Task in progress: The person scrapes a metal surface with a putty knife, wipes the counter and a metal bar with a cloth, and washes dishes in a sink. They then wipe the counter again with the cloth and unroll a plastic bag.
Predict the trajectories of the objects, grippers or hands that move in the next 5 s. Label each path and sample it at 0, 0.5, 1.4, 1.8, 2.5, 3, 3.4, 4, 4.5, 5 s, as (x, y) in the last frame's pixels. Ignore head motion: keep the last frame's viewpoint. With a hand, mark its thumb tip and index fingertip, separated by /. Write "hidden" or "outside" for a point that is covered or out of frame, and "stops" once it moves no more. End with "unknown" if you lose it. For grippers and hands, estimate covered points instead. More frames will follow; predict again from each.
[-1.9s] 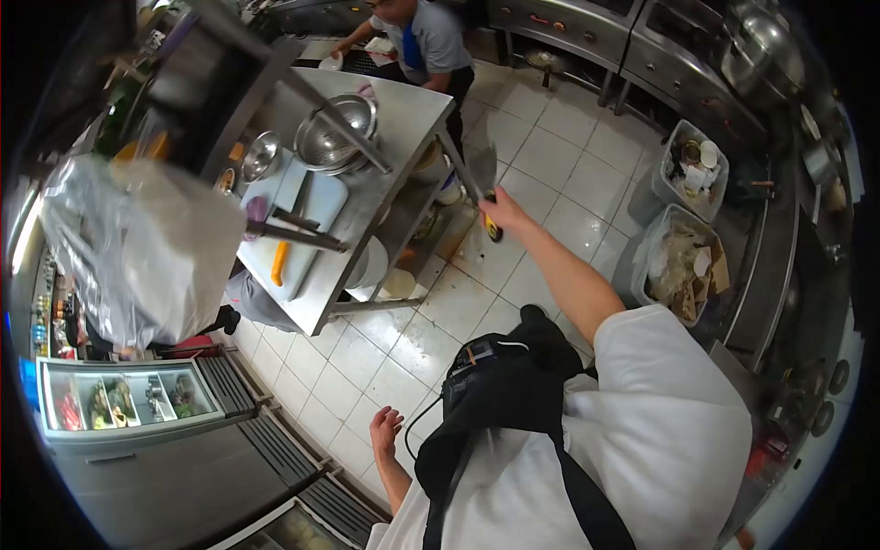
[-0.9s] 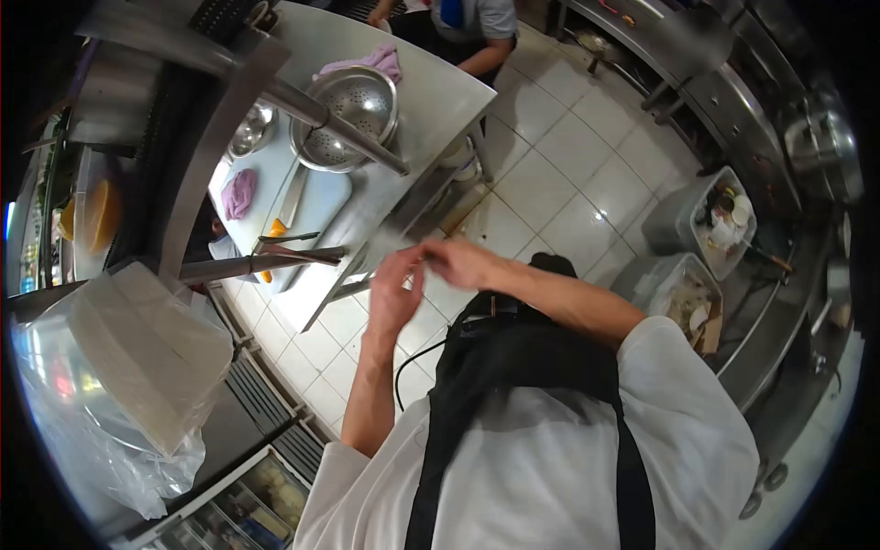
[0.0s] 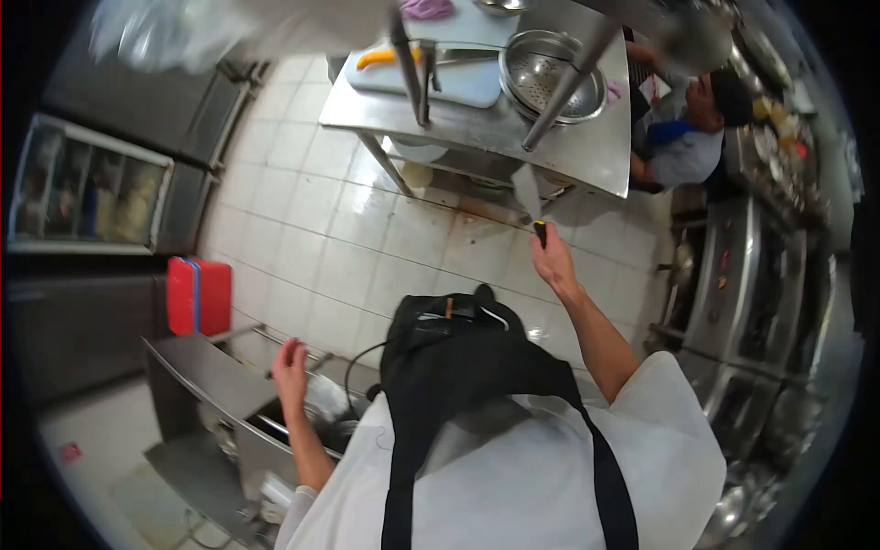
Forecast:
putty knife with black and yellow handle: (535, 213) (440, 173) (415, 153) (429, 162) (442, 164) (448, 178) (265, 131) (362, 170) (594, 232) (375, 164)
left hand: (300, 349)/(296, 339) (232, 411)/(208, 416) (246, 420)/(234, 421) (245, 420)/(235, 421) (246, 420)/(236, 421) (252, 422)/(242, 425) (242, 416)/(230, 418) (240, 414)/(219, 413) stops
right hand: (534, 235)/(540, 229) (441, 192)/(455, 182) (417, 173)/(436, 170) (432, 184)/(452, 175) (436, 177)/(452, 166) (438, 192)/(456, 179) (270, 148)/(287, 135) (372, 183)/(378, 169) (592, 248)/(609, 237) (388, 178)/(404, 172)

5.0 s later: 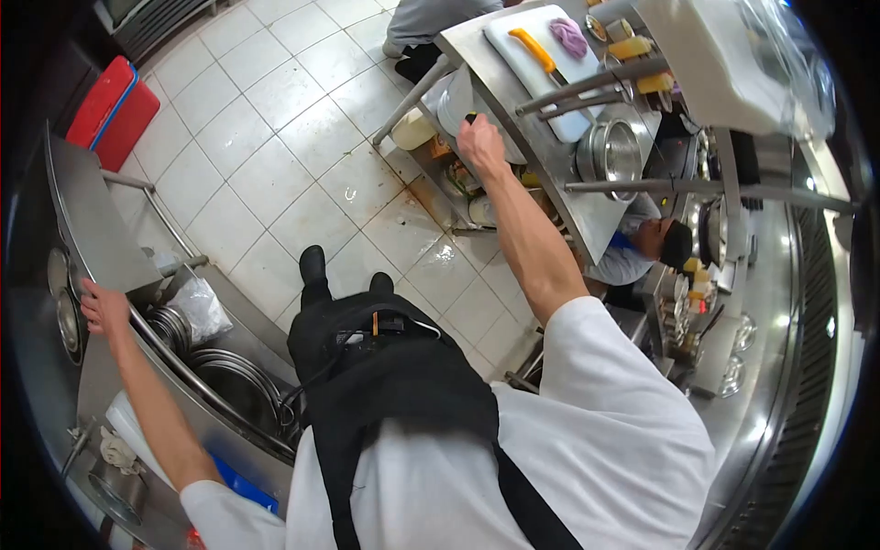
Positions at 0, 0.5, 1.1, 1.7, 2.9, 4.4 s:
putty knife with black and yellow handle: (465, 110) (549, 346) (514, 375) (540, 338) (532, 350) (523, 276)
left hand: (104, 288)/(83, 274) (377, 177)/(370, 164) (517, 122)/(507, 119) (516, 123)/(508, 120) (517, 124)/(508, 120) (510, 120)/(504, 117)
right hand: (470, 130)/(479, 135) (543, 353)/(547, 355) (503, 389)/(502, 397) (535, 345)/(531, 353) (525, 357)/(522, 365) (517, 290)/(516, 299)

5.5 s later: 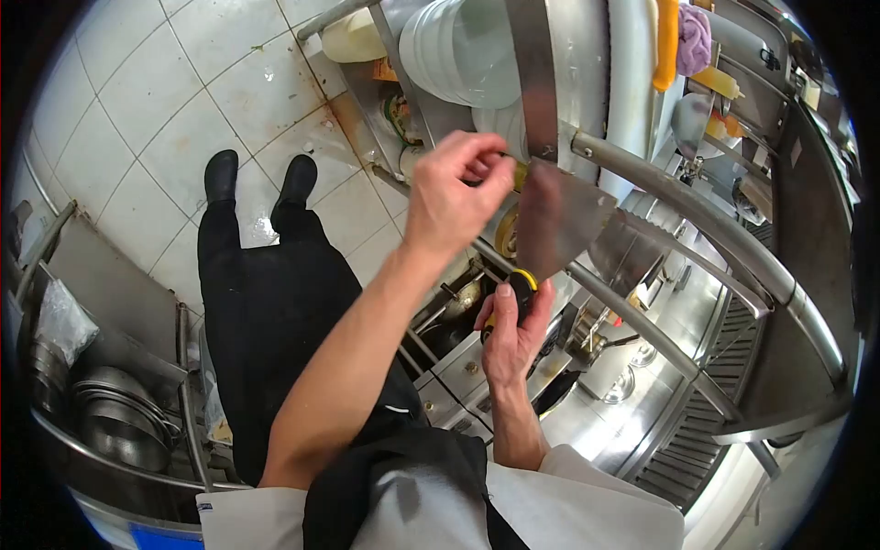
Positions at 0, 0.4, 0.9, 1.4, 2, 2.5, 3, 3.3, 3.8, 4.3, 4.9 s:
putty knife with black and yellow handle: (542, 250) (557, 250) (556, 254) (557, 232) (554, 243) (550, 232) (541, 191) (522, 200) (463, 107) (457, 392) (462, 507)
left hand: (510, 161)/(501, 149) (548, 174)/(550, 186) (544, 173)/(550, 184) (535, 153)/(546, 157) (539, 158)/(546, 173) (536, 135)/(540, 153) (513, 95)/(520, 114) (474, 82)/(459, 89) (122, 117)/(123, 105) (57, 329)/(51, 308) outside
right hand: (506, 286)/(525, 264) (518, 291)/(531, 278) (518, 290)/(543, 265) (516, 276)/(544, 248) (516, 284)/(540, 258) (506, 271)/(539, 239) (501, 237)/(530, 202) (484, 252)/(510, 212) (509, 312)/(584, 191) (463, 424)/(457, 419) (477, 536)/(468, 530)

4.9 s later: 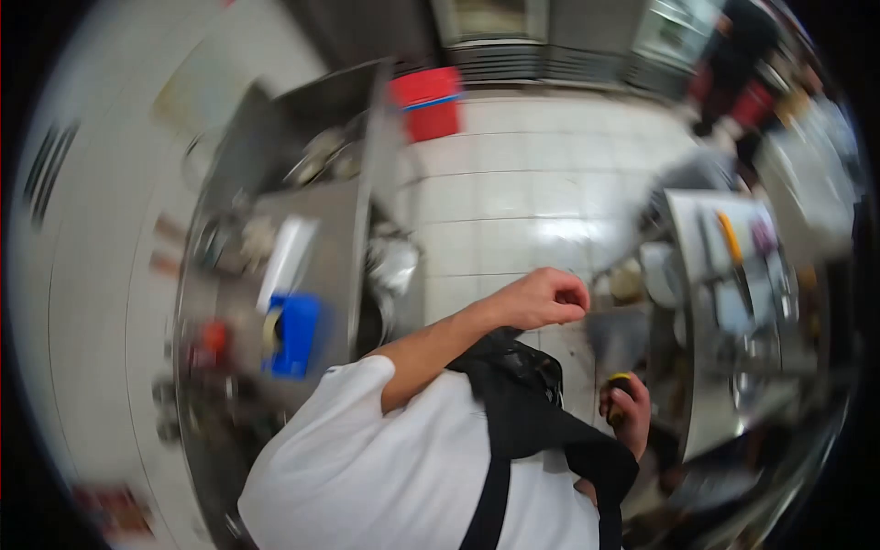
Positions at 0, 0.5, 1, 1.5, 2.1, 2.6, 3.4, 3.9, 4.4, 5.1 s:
putty knife with black and yellow handle: (619, 363) (430, 230) (331, 216) (334, 224) (334, 224) (334, 224) hidden hidden hidden hidden
green scouring pad: hidden (213, 235) (213, 235) (215, 223) (198, 230) (345, 127) (691, 260) (695, 263) (684, 244) (692, 274)
left hand: (582, 315)/(584, 310) (358, 297)/(351, 277) (194, 237)/(191, 233) (223, 231)/(218, 233) (202, 228)/(201, 240) (348, 130)/(351, 124) (563, 186)/(563, 183) (534, 130)/(531, 130) (615, 130)/(619, 131) (650, 234)/(687, 236)
right hand: (616, 391)/(613, 385) (422, 241)/(427, 232) (325, 231)/(336, 213) (430, 205)/(440, 200) (464, 229)/(470, 226) (392, 176)/(413, 147) (683, 251)/(694, 253) (695, 251)/(695, 256) (682, 232)/(685, 237) (702, 333)/(707, 340)

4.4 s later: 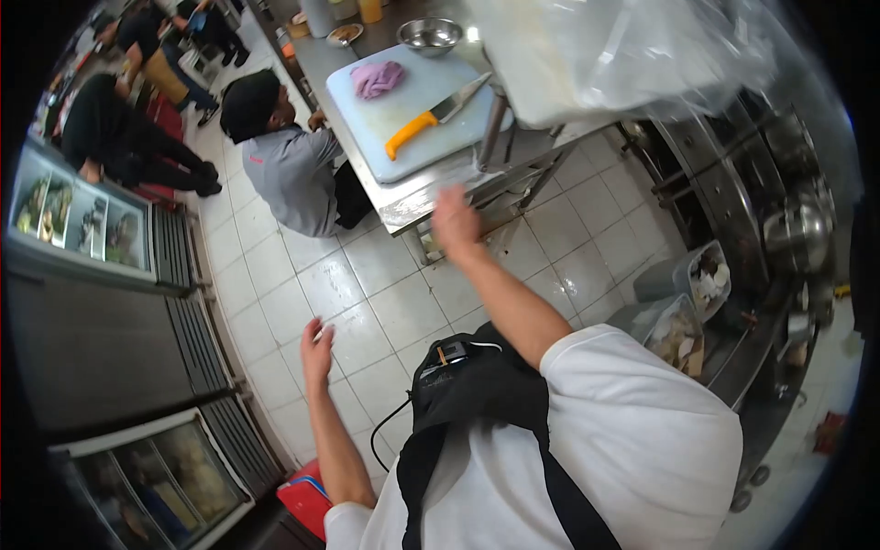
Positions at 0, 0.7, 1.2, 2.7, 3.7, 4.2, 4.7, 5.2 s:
green scouring pad: (447, 197) (481, 177) (505, 164) (579, 130) (611, 131) (595, 140) (506, 182) (478, 197)
left hand: (329, 328)/(318, 318) (453, 245)/(441, 196) (454, 248)/(455, 199) (550, 177)/(554, 136) (550, 178)/(557, 140) (511, 199)/(528, 177) (415, 213)/(429, 197) (412, 217)/(430, 202)
right hand: (439, 204)/(440, 197) (529, 147)/(530, 137) (508, 172)/(503, 163) (580, 138)/(577, 133) (610, 130)/(608, 130) (593, 141)/(592, 140) (504, 180)/(510, 179) (470, 196)/(475, 195)

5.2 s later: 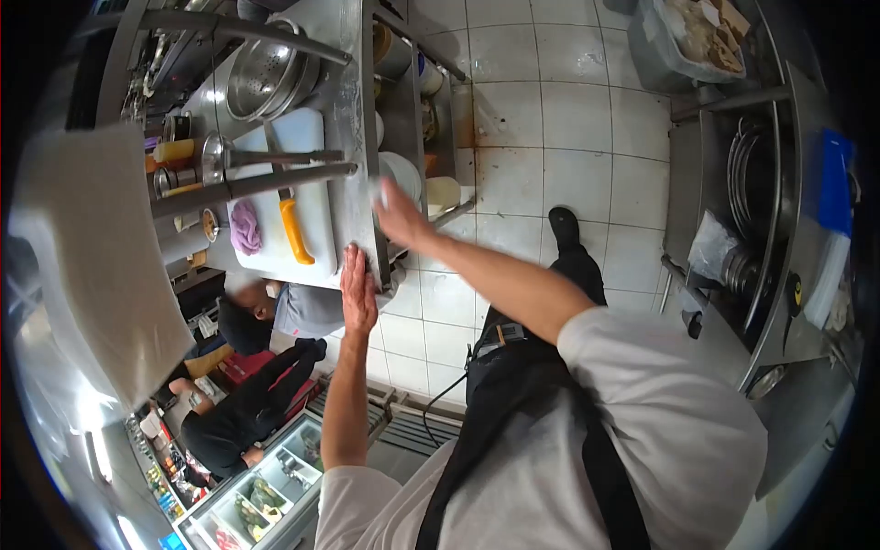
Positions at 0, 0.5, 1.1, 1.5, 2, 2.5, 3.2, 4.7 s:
putty knife with black and yellow handle: (793, 300) (793, 300) (793, 300) (793, 300) (793, 300) (793, 300) (796, 335) (812, 356)
green scouring pad: (378, 191) (385, 225) (438, 256) (670, 240) (657, 158) (807, 271) (855, 259) (855, 259)
crumpled off-white cloth: (839, 309) (839, 309) (839, 309) (839, 309) (839, 309) (839, 309) (839, 309) (809, 384)
metal faucet handle: hidden hidden hidden hidden hidden hidden (834, 364) (837, 387)
left hand: (368, 275)/(361, 250) (373, 284)/(362, 256) (389, 258)/(358, 235) (400, 232)/(366, 212) (424, 132)/(402, 98) (572, 41)/(570, 26) (811, 357)/(811, 355) (809, 411)/(815, 401)
right hand: (374, 199)/(379, 186) (383, 253)/(388, 236) (426, 277)/(432, 254) (665, 251)/(672, 244) (718, 184)/(702, 163) (843, 307)/(843, 285) (840, 379)/(840, 381) (819, 419)/(819, 412)

